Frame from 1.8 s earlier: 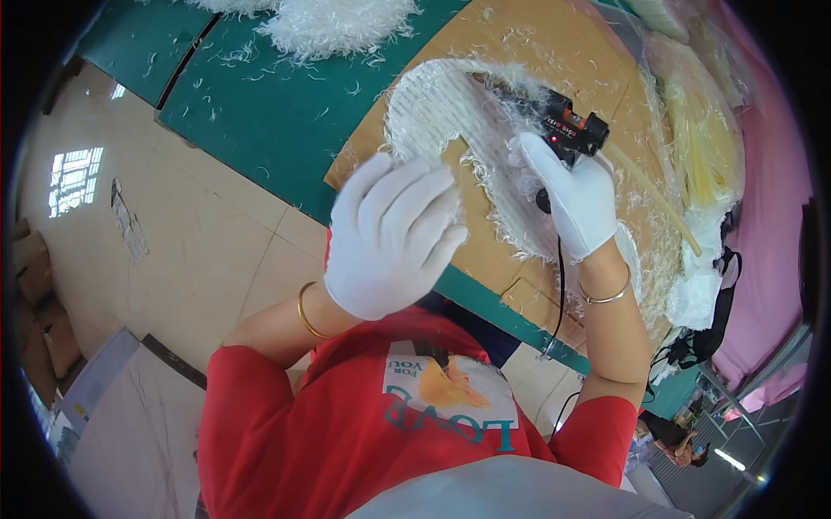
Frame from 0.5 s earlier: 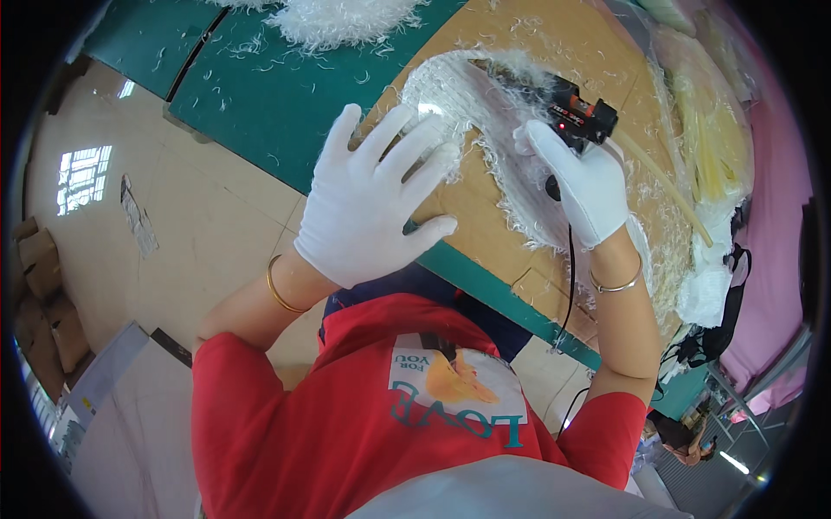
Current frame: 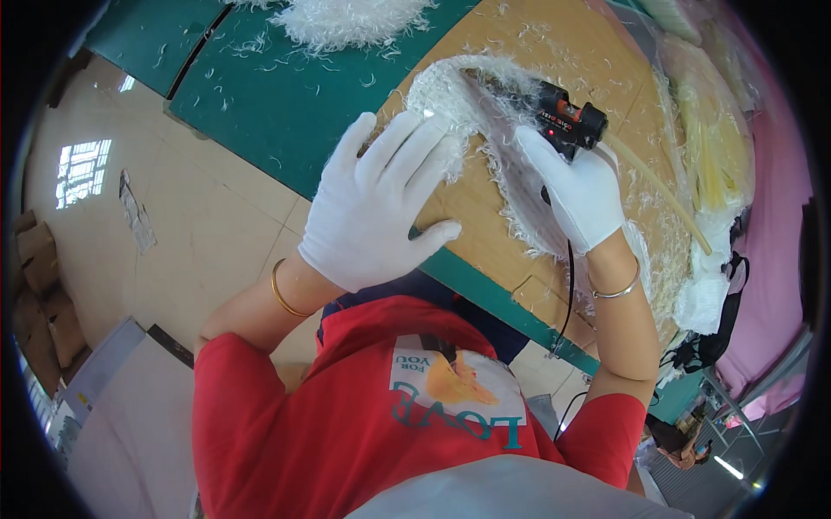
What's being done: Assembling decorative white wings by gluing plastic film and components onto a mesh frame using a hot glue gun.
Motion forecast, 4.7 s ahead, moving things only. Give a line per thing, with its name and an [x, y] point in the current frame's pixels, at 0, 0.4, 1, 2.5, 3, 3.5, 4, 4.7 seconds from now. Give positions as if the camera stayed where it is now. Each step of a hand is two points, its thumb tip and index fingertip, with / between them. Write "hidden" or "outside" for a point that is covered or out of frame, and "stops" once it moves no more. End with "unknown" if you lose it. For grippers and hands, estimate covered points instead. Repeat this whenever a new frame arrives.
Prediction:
black and orange hot glue gun: [564, 119] [568, 121] [582, 128] [620, 168] [630, 200] [642, 202] [650, 211] [638, 225]
left hand: [437, 225]/[441, 146] [450, 221]/[465, 142] [489, 232]/[498, 152] [496, 222]/[518, 158] [493, 218]/[525, 156] stops
right hand: [515, 140]/[524, 141] [518, 138]/[528, 142] [534, 139]/[539, 141] [575, 170]/[578, 176] [587, 206]/[593, 199] [598, 203]/[601, 200] [601, 209]/[605, 210] [597, 234]/[605, 225]

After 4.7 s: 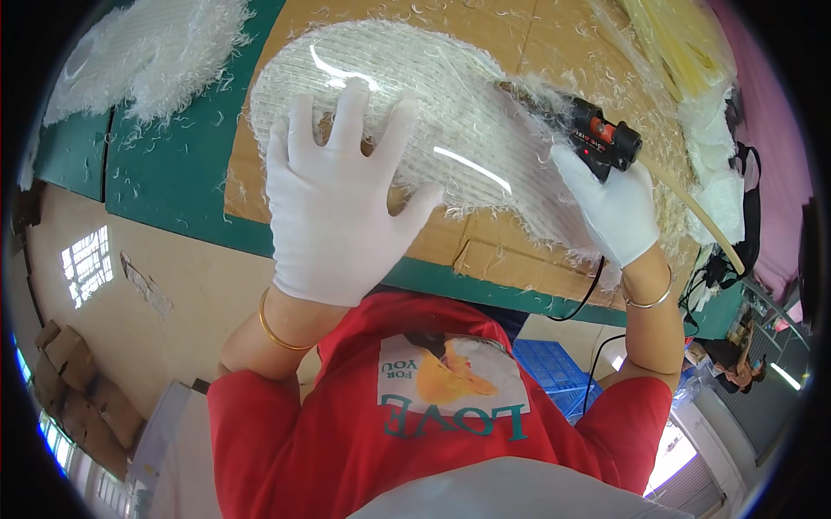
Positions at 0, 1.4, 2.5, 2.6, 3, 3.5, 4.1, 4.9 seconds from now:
black and orange hot glue gun: [596, 135] [606, 197] [680, 280] stops
left hand: [407, 184]/[412, 104] [400, 179]/[405, 101] [403, 197]/[377, 114] [400, 225]/[394, 151] [405, 243]/[400, 188] [406, 246]/[407, 183] [407, 251]/[423, 189] [415, 247]/[428, 196]
right hand: [551, 162]/[562, 148] [566, 212]/[576, 183] [566, 237]/[574, 218] [493, 226]/[490, 193] [457, 194]/[458, 167] [465, 209]/[453, 174] [456, 195]/[459, 152] [482, 196]/[468, 166]

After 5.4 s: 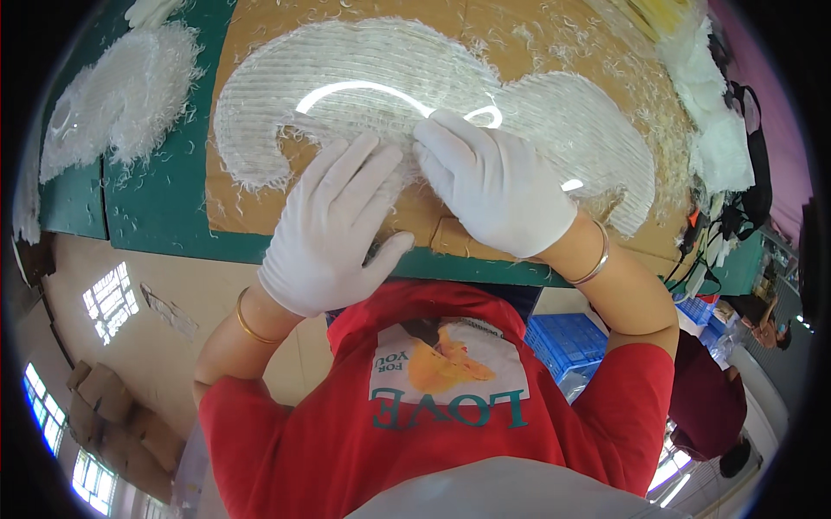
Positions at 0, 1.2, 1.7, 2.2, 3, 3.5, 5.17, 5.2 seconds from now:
left hand: [389, 239]/[389, 181] [416, 153]/[417, 110] [418, 151]/[430, 95] [426, 156]/[436, 95] [405, 136]/[387, 97] [418, 164]/[388, 109] [451, 169]/[415, 114] [451, 170]/[416, 115]
right hand: [431, 165]/[427, 132] [492, 103]/[501, 35] [517, 128]/[495, 46] [496, 80]/outside [448, 49]/[398, 4] [366, 31]/[353, 23] [390, 37]/[408, 28] [391, 37]/[407, 28]

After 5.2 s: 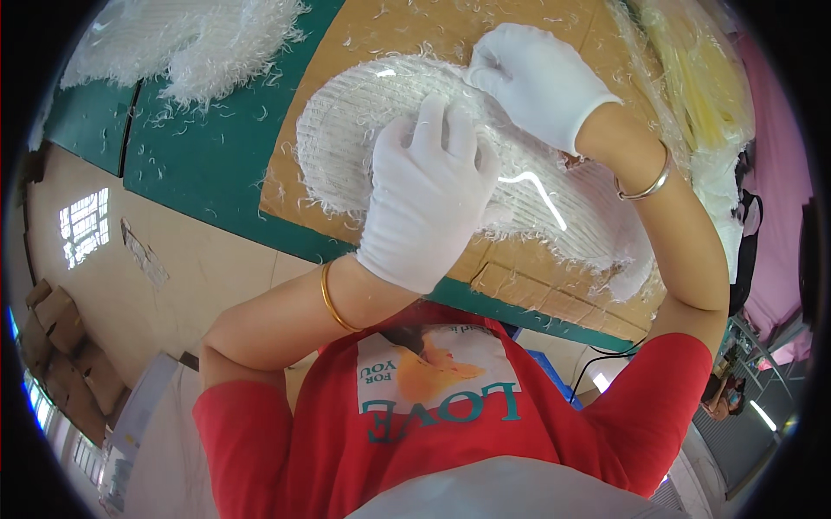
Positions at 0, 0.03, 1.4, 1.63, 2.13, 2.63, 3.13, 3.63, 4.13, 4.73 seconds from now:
left hand: [483, 208]/[471, 153] [483, 208]/[471, 154] [479, 190]/[466, 138] [473, 197]/[464, 137] [477, 205]/[472, 137] [470, 196]/[461, 143] [470, 210]/[475, 152] [308, 166]/[289, 117] [310, 148]/[295, 88] [349, 203]/[359, 175]
right hand: [473, 76]/[486, 70] [473, 76]/[486, 70] [514, 68]/[442, 26] [492, 72]/[419, 28] [502, 106]/[427, 58] [486, 126]/[399, 112] [526, 81]/[488, 9] [481, 201]/[484, 137] [690, 242]/[717, 231] [490, 221]/[512, 178]

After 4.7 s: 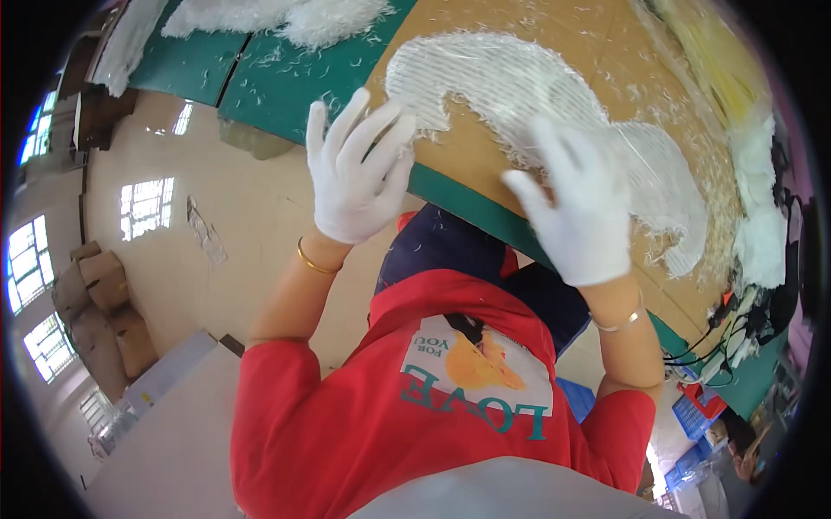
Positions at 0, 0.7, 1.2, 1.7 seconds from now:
left hand: [394, 150]/[405, 118] [398, 146]/[415, 104] [407, 173]/[414, 136] [399, 160]/[397, 139]
right hand: [530, 174]/[546, 121] [512, 141]/[509, 117] [445, 83]/[430, 45] [465, 105]/[453, 56]

